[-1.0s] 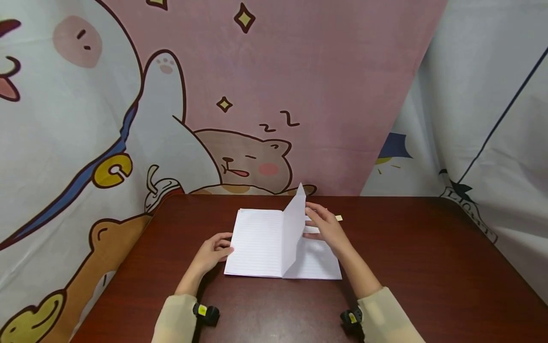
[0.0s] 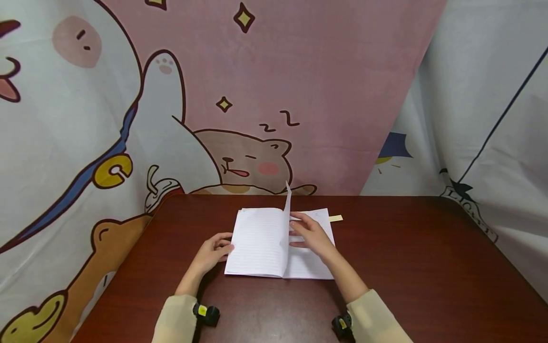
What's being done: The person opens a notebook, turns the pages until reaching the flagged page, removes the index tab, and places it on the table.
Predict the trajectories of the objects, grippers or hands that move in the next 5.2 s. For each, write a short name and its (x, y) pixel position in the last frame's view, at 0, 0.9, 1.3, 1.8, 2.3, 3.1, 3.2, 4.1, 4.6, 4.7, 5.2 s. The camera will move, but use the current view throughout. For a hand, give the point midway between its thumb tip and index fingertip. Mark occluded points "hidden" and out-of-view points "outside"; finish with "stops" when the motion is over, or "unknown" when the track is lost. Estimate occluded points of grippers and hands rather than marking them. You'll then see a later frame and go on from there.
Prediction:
right hand: (296, 219) (285, 230) (282, 237) (281, 242) (287, 237) (317, 222) (320, 222) (334, 219) stops

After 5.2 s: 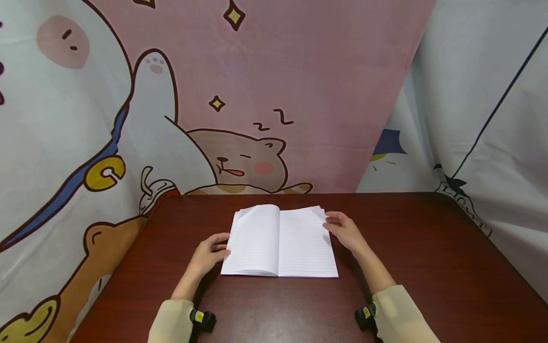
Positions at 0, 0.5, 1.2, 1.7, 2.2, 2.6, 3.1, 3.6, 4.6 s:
right hand: (331, 220) (332, 220) (325, 218) (318, 218) (311, 220) (305, 220) (296, 222) (288, 228) (277, 235)

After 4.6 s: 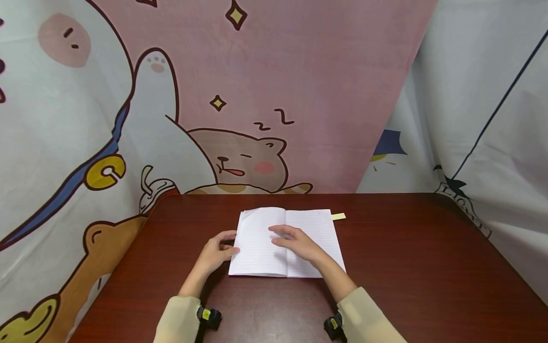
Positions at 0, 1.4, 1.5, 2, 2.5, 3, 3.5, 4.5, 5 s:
right hand: (277, 235) (310, 219) (313, 218) (330, 216) (338, 218) (339, 220) (340, 220) (338, 227) (339, 225)

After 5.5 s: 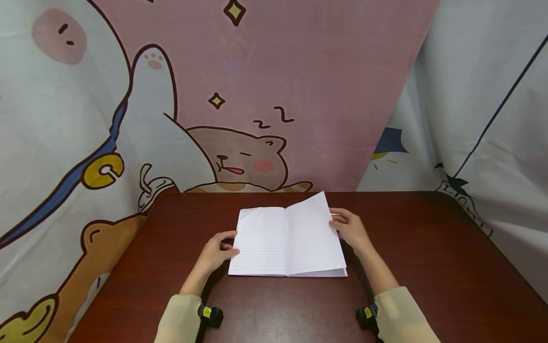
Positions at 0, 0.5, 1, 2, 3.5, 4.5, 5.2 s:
left hand: (243, 243) (243, 243) (243, 243) (240, 240) (291, 243) (292, 245) (293, 248)
right hand: (335, 216) (331, 210) (323, 210) (293, 228) (298, 231) (343, 200) (336, 214)

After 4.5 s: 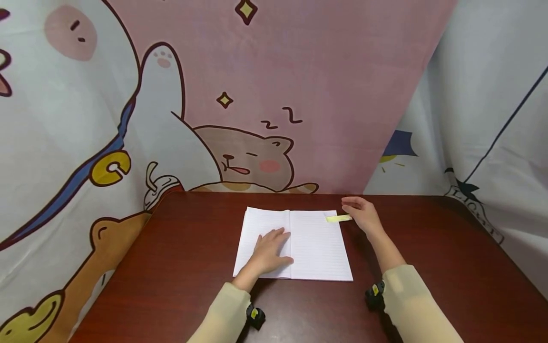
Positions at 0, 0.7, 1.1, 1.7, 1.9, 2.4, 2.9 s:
yellow index tab: (339, 218) (336, 219) (336, 219) (343, 221) (344, 217) (350, 221) (352, 222)
right hand: (349, 203) (342, 216) (340, 219) (345, 216) (351, 215) (357, 219) (358, 221)

